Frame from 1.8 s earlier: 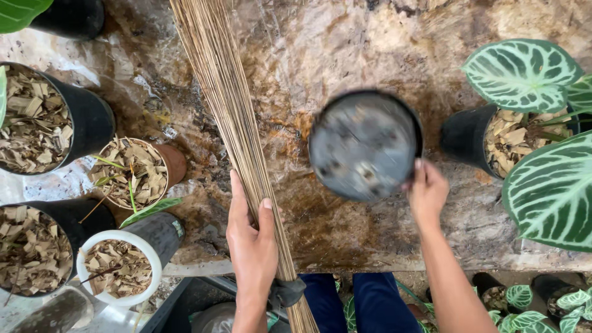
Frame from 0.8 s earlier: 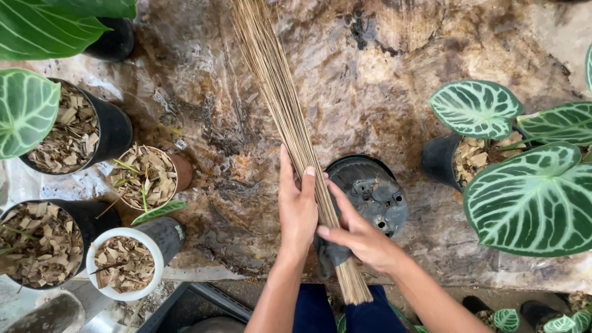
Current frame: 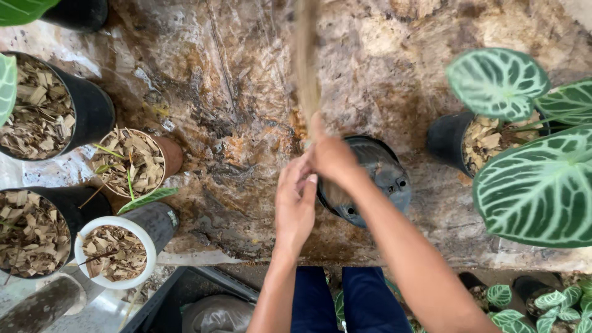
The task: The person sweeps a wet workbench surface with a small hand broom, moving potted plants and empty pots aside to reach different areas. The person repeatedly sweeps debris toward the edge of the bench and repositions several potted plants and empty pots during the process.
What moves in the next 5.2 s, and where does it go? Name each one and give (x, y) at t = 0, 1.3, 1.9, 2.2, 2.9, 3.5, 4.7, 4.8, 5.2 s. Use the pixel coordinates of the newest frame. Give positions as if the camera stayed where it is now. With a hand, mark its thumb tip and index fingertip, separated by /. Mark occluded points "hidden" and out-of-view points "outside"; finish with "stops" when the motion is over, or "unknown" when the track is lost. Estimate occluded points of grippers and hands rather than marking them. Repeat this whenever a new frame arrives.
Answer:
stick hand broom: (309, 88) (441, 19) (382, 43) (386, 10) (354, 69) (228, 163) (337, 57) (323, 35) (249, 89)
left hand: (313, 178)/(307, 153) (282, 183)/(282, 155) (265, 182)/(266, 152) (280, 177)/(280, 148) (362, 97)/(343, 74) (253, 195)/(241, 179) (347, 92)/(333, 66) (337, 57)/(325, 38) (263, 112)/(253, 98)
right hand: (313, 146)/(319, 113) (420, 30)/(443, 15) (380, 82)/(395, 47) (372, 32)/(383, 5) (355, 115)/(365, 87) (266, 220)/(255, 181) (333, 123)/(341, 88) (318, 88)/(323, 59) (269, 139)/(255, 104)

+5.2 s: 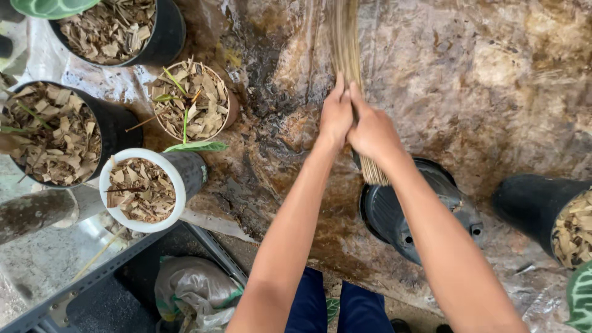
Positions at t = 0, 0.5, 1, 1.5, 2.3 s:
stick hand broom: (347, 56) (437, 66) (299, 79) (367, 107) (315, 144)
left hand: (348, 87)/(340, 67) (424, 108)/(422, 78) (308, 114)/(298, 96) (354, 164)/(349, 136) (331, 188)/(306, 162)
right hand: (349, 118)/(351, 74) (406, 142)/(428, 104) (318, 149)/(311, 111) (344, 195)/(358, 164) (326, 231)/(337, 191)

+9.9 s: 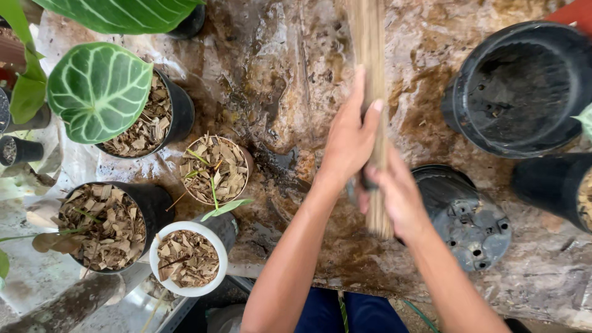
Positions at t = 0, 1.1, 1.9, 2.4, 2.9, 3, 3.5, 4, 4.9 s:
stick hand broom: (372, 83) hidden (309, 38) (395, 77) (311, 147) (357, 129) (319, 75) (342, 84) (271, 116)
left hand: (380, 106)/(355, 68) (315, 141)/(312, 111) (311, 174)/(310, 146) (323, 172)/(320, 146) (308, 204)/(308, 183) (306, 205)/(305, 183) (301, 208)/(303, 185) (294, 211)/(297, 186) (282, 232)/(284, 205)
right hand: (370, 168)/(372, 130) (361, 7)/outside (321, 63)/(317, 36) (391, 136)/(412, 103) (350, 230)/(354, 201) (366, 195)/(381, 165) (321, 114)/(326, 74) (322, 51)/(323, 49) (310, 168)/(294, 137)

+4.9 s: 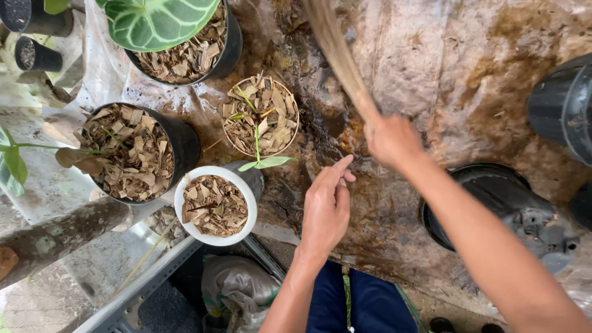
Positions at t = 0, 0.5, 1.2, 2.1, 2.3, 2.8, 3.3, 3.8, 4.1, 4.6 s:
stick hand broom: (342, 60) (486, 39) (518, 19) (399, 38) (463, 50) (444, 33) (468, 99) (366, 80) (377, 107) (322, 57)
left hand: (340, 188)/(350, 159) (340, 185)/(350, 156) (338, 184)/(348, 157) (424, 80)/(401, 54) (472, 96)/(464, 71) (433, 68)/(428, 56) (432, 175)/(437, 148) (367, 155)/(361, 132) (398, 191)/(384, 162) (350, 124)/(340, 108)
right hand: (369, 129)/(362, 90) (466, 106)/(498, 71) (489, 65)/(526, 30) (389, 126)/(394, 100) (433, 125)/(451, 105) (420, 87)/(434, 65) (415, 181)/(444, 159) (367, 173)/(371, 142) (386, 199)/(397, 172) (365, 148)/(346, 106)

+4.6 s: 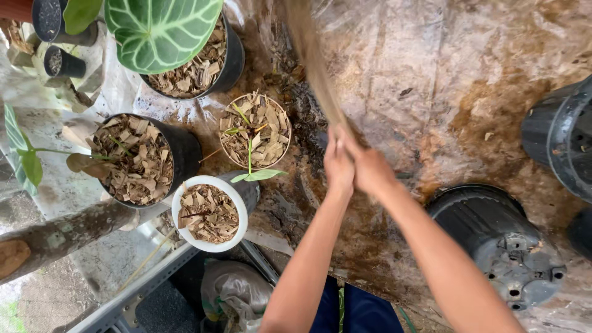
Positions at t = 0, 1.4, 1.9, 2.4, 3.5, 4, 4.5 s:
stick hand broom: (318, 79) (367, 124) (367, 134) (346, 124) (343, 103) (342, 94) (350, 100)
large empty black plastic pot: (564, 134) (564, 134) outside (443, 67) outside hidden hidden
left hand: (342, 140)/(335, 124) (382, 187)/(359, 156) (373, 188)/(357, 157) (357, 181)/(341, 151) (353, 171)/(338, 142) (351, 166)/(337, 138) (360, 163)/(344, 132)
right hand: (356, 162)/(339, 123) (506, 196)/(524, 183) (591, 161)/outside (494, 99)/(487, 102) outside unknown

